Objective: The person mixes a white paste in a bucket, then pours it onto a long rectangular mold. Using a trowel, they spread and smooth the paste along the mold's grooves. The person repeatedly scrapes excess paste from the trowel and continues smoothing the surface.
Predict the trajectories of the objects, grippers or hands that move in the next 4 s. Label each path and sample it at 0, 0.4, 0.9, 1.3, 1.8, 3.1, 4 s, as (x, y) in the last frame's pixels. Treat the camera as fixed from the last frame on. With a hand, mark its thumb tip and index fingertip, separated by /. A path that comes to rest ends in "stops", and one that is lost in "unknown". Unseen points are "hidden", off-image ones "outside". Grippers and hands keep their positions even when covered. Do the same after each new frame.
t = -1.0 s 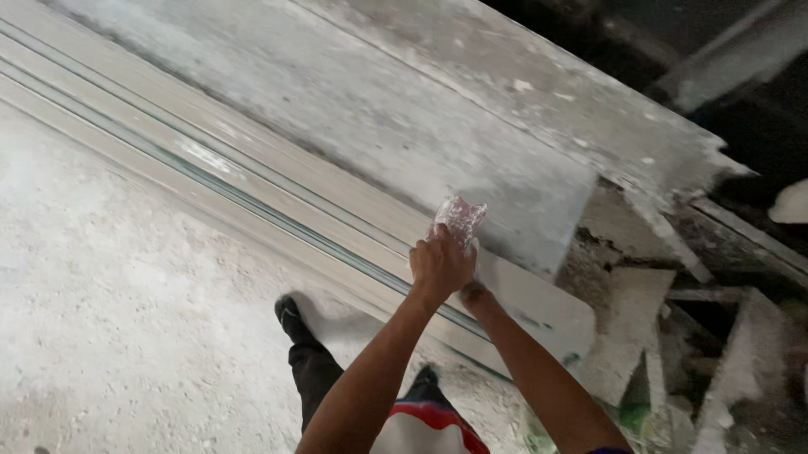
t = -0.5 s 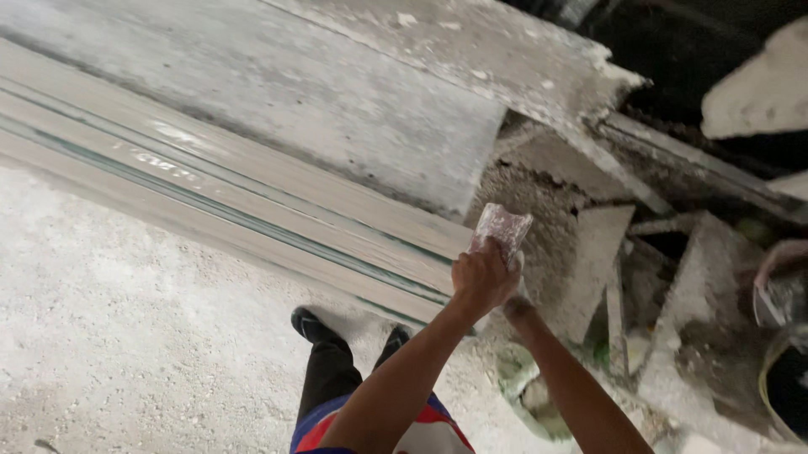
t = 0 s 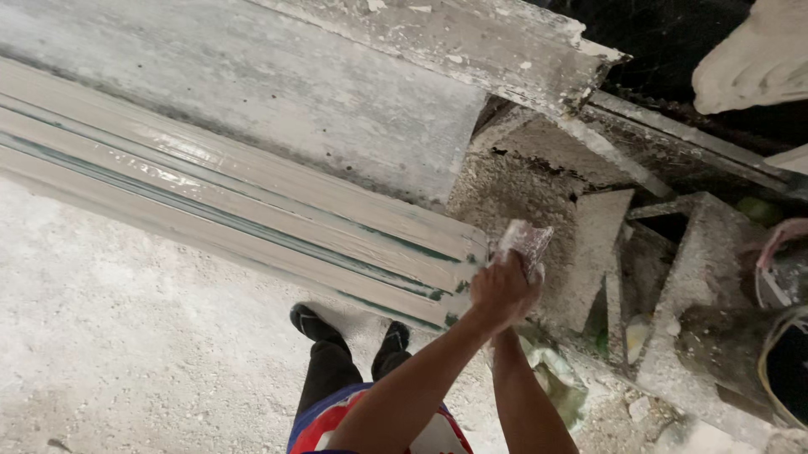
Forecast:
maroon plaster scraper: (524, 248) (535, 270) (341, 272) (265, 314) (280, 312) (436, 287) (558, 340)
left hand: (538, 270)/(513, 262) (529, 287)/(525, 274) (329, 290)/(343, 266) (261, 333)/(269, 313) (273, 336)/(278, 314) (418, 313)/(428, 301) (528, 341)/(543, 339)
right hand: (512, 265)/(499, 269) (531, 267)/(521, 276) (486, 207)/(484, 224) (414, 213)/(417, 232) (437, 230)/(440, 252) (615, 228)/(602, 240) (612, 327)/(597, 319)

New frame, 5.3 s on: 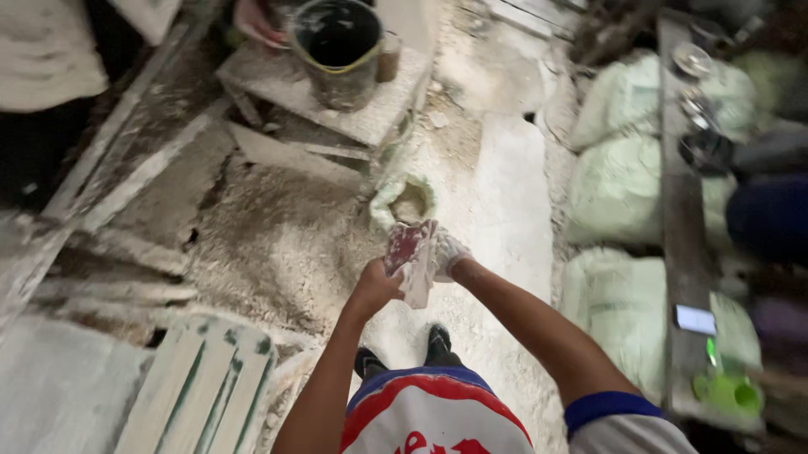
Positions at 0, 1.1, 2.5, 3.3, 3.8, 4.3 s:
maroon plaster scraper: (412, 259) (388, 273) (382, 258) (345, 270) (323, 277) (254, 308)
left hand: (403, 270)/(402, 266) (376, 287)/(384, 273) (382, 280)/(386, 268) (353, 281)/(359, 275) (333, 286)/(339, 292) (259, 323)/(267, 324)
right hand: (405, 255)/(395, 239) (394, 230)/(388, 209) (437, 194)/(418, 183) (356, 231)/(344, 215) (371, 267)/(359, 257) (393, 263)/(390, 266)

